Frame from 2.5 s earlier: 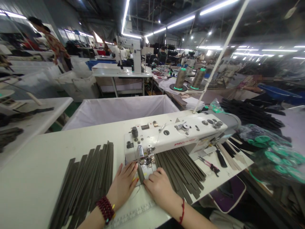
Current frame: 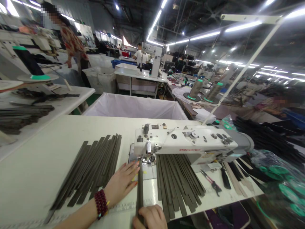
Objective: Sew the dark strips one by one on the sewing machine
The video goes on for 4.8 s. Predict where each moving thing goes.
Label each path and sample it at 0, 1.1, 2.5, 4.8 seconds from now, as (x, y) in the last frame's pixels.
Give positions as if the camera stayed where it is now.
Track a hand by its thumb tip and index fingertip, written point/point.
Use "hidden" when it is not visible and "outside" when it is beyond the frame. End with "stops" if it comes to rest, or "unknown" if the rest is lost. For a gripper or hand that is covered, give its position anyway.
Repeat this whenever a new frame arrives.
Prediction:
dark olive fabric strip: (141, 190) (142, 181) hidden hidden
left hand: (135, 180)/(141, 168) (136, 173)/(141, 162) (137, 172)/(140, 162) (135, 178)/(141, 168)
right hand: (134, 220)/(134, 217) (148, 197)/(146, 198) (145, 169)/(144, 172) unknown

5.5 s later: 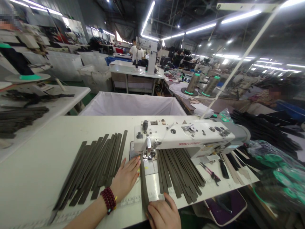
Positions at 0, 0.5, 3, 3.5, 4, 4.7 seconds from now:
dark olive fabric strip: (144, 186) (144, 175) hidden hidden hidden hidden
dark olive fabric strip: hidden hidden (107, 145) (142, 185) (142, 185) (143, 180)
left hand: (137, 172)/(142, 162) (138, 169)/(142, 159) (103, 158)/(105, 150) (133, 174)/(137, 167) (135, 173)/(142, 164) (137, 169)/(141, 161)
right hand: (153, 211)/(147, 208) (152, 190)/(148, 188) (137, 214)/(133, 212) unknown

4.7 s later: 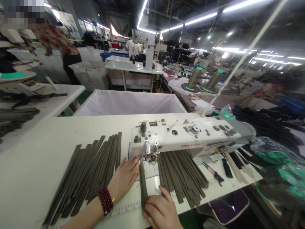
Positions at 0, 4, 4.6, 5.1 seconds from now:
dark olive fabric strip: hidden (145, 192) (145, 184) (143, 174)
right hand: (147, 210)/(146, 207) (157, 224)/(150, 223) (157, 205)/(151, 203) (149, 186)/(146, 187)

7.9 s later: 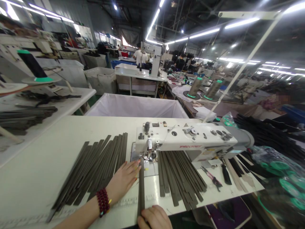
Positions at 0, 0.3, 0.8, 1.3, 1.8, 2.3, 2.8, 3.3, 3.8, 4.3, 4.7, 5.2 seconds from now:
dark olive fabric strip: (142, 190) (143, 187) (145, 186) (144, 175) (143, 167) (142, 163) hidden hidden hidden hidden hidden hidden
dark olive fabric strip: hidden hidden hidden hidden hidden hidden hidden (124, 155) (152, 202) (142, 189) (143, 186) (145, 184)
left hand: (134, 175)/(142, 167) (135, 172)/(142, 165) (137, 172)/(142, 163) (138, 168)/(142, 160) (138, 168)/(142, 160) (138, 168)/(142, 160) (137, 164)/(141, 159) (135, 155)/(139, 154) (131, 185)/(141, 175) (136, 174)/(142, 166) (137, 171)/(143, 163) (138, 169)/(142, 161)

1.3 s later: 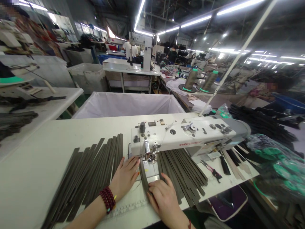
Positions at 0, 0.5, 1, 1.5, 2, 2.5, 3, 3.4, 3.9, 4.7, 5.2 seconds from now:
dark olive fabric strip: (144, 178) (142, 169) (141, 164) hidden hidden hidden hidden hidden hidden hidden hidden
dark olive fabric strip: hidden hidden hidden hidden (121, 159) (155, 206) (143, 192) (144, 190) (145, 187) (143, 174) (142, 167)
left hand: (137, 171)/(141, 162) (137, 170)/(141, 162) (137, 170)/(140, 162) (136, 166)/(139, 160) (133, 157)/(138, 156) (131, 189)/(140, 178) (136, 177)/(141, 168) (136, 174)/(142, 165) (137, 172)/(141, 163) (138, 169)/(141, 162) (137, 169)/(141, 162)
right hand: (151, 191)/(149, 192) (145, 177)/(147, 179) (144, 166)/(144, 168) (164, 184)/(161, 186) (168, 187)/(166, 188) outside unknown

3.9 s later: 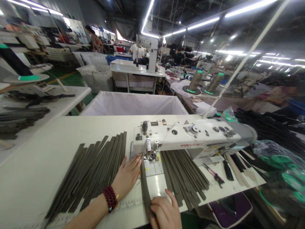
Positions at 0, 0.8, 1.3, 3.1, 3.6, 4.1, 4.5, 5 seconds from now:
dark olive fabric strip: (145, 186) (144, 172) (143, 165) hidden hidden hidden hidden hidden
dark olive fabric strip: hidden hidden hidden (123, 198) (143, 187) (144, 188) (145, 186) (144, 174)
left hand: (138, 170)/(142, 161) (139, 168)/(142, 161) (138, 168)/(142, 161) (130, 188)/(127, 194) (137, 179)/(142, 168) (138, 175)/(143, 165) (137, 171)/(142, 162) (138, 168)/(142, 161)
right hand: (157, 210)/(151, 211) (150, 182)/(148, 185) (146, 171)/(146, 175) unknown

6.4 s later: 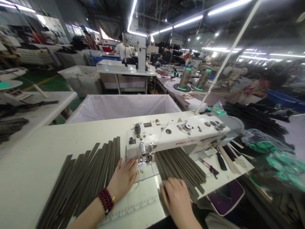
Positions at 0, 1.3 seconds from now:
left hand: (134, 173)/(138, 164) (130, 188)/(137, 177)

